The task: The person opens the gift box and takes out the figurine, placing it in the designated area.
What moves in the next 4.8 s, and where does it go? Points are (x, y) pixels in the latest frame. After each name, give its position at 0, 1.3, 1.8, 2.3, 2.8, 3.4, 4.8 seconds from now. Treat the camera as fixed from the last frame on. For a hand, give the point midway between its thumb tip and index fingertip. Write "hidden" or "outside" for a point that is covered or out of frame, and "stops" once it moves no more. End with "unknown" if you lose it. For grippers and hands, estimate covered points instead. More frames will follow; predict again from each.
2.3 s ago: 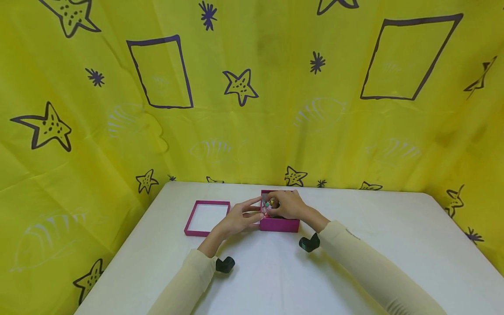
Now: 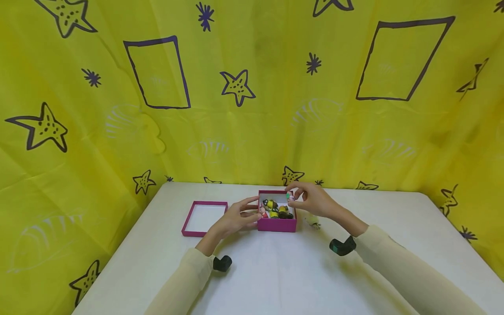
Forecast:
small pink and teal figurine: (290, 197) (322, 205) (326, 211) (326, 217) stops
right hand: (291, 199) (323, 208) (328, 213) (328, 219) stops

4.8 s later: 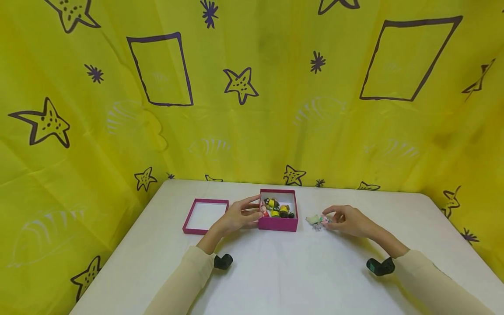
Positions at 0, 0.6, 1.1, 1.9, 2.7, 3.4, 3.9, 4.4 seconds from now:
right hand: (328, 222) (331, 220) (330, 212) (316, 199) (284, 199) (271, 205) (267, 210) (269, 213)

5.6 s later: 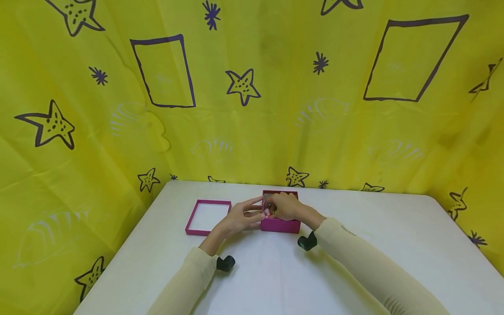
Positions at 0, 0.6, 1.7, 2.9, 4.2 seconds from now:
small pink and red figurine: (267, 212) (270, 209) (283, 205) (307, 204) (342, 215)
right hand: (269, 215) (271, 211) (286, 207) (310, 207) (346, 218)

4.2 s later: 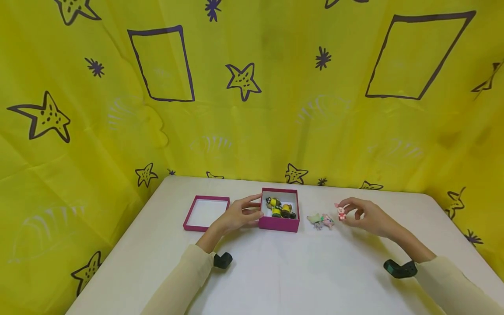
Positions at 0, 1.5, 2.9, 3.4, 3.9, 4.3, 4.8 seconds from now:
small pink and red figurine: (341, 213) (339, 223) stops
right hand: (345, 216) (342, 224) (347, 224) (344, 212) (335, 201) (325, 193) (313, 192)

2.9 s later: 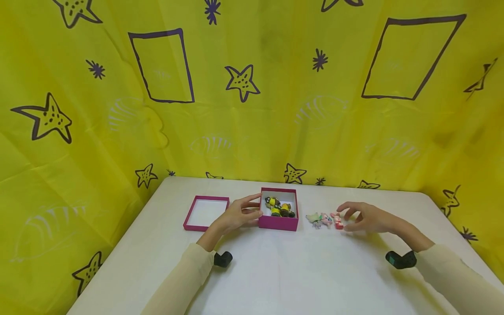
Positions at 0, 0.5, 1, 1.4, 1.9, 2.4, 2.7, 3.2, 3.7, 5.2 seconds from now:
right hand: (345, 222) (342, 211) (333, 200) (323, 192) (312, 191) (297, 197) (290, 201) (285, 207) (284, 211) (285, 211)

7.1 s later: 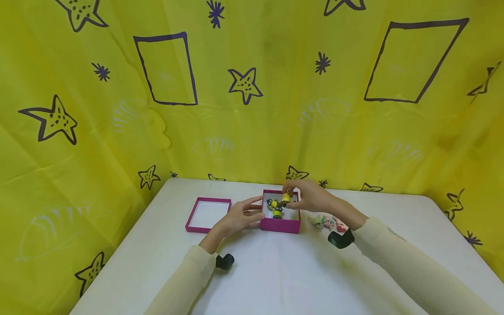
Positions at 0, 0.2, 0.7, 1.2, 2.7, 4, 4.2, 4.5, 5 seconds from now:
yellow and black figurine: (287, 199) (289, 200) (301, 205) (309, 216) (312, 239) stops
right hand: (289, 202) (291, 203) (303, 208) (311, 219) (314, 241) (314, 242) (314, 242) (315, 241) (317, 238)

